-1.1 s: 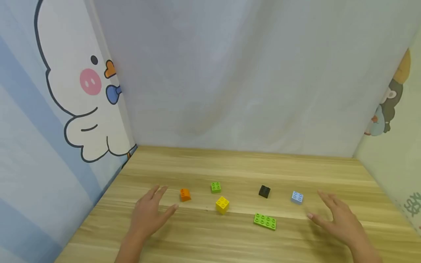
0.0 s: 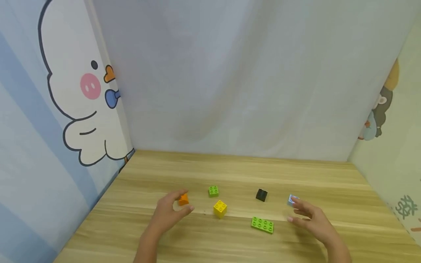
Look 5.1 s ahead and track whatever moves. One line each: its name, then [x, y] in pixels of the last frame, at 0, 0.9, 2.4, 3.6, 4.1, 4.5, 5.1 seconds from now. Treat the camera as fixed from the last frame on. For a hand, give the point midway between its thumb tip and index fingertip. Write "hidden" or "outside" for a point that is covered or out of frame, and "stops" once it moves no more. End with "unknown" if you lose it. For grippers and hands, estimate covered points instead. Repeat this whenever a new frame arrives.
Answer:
yellow toy brick: [220, 209] [220, 209] [221, 208] [223, 208] [229, 208] [233, 209] [235, 210]
long lime green toy brick: [262, 225] [262, 225] [263, 224] [264, 219] [265, 213] [264, 209] [259, 203]
left hand: [190, 196] [206, 199] [216, 200] [218, 203] [223, 204] [227, 204] [228, 205]
right hand: [282, 203] [264, 208] [260, 222] [262, 219] [263, 212] [262, 209] [257, 202]

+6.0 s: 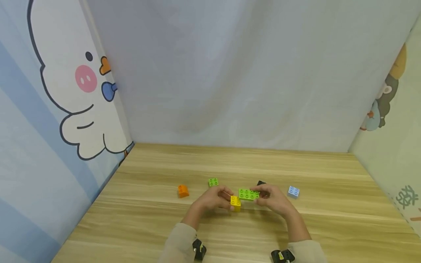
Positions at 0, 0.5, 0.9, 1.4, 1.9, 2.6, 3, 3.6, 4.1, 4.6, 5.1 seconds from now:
long lime green toy brick: [249, 194] [243, 194] [240, 196] [237, 197] stops
right hand: [247, 192] [242, 192] [238, 192] [236, 193] [235, 194] stops

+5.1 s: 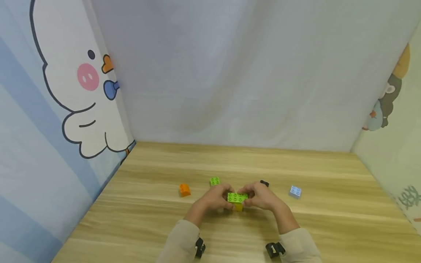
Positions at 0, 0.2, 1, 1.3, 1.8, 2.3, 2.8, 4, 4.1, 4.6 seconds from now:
right hand: [236, 196] [238, 196] [237, 197] [236, 196] [236, 196] [238, 191] [242, 189] [259, 185] [259, 185] [258, 180]

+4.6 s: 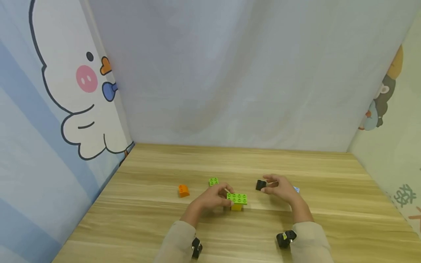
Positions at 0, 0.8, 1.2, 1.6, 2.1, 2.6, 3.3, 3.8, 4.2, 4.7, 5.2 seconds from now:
black toy brick: [261, 186] [261, 185] [261, 185] [260, 184] [263, 184] [260, 186] [253, 186] [248, 189] [244, 191] [241, 193] [239, 195]
right hand: [257, 180] [257, 183] [257, 182] [256, 181] [259, 182] [256, 184] [249, 184] [244, 186] [240, 187] [237, 189] [235, 191]

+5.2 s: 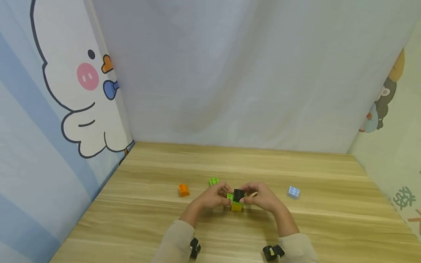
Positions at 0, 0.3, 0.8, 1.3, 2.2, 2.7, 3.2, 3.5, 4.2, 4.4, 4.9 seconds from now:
right hand: [235, 191] [234, 192] [234, 193] [235, 195] [233, 192] [232, 192] [233, 191] [234, 190] [247, 187] [252, 187] [263, 187]

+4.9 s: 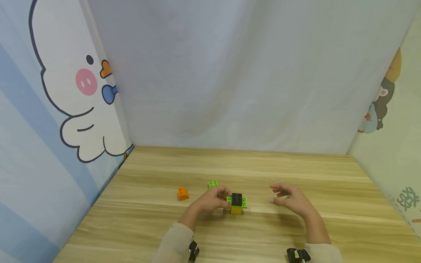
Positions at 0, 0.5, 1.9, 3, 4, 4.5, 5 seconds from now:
light blue toy brick: [294, 195] [294, 195] [294, 194] [290, 192] [265, 192] [256, 191] [247, 192]
right hand: [264, 189] [275, 186] [289, 190] [285, 190] [262, 190] [252, 188] [243, 189]

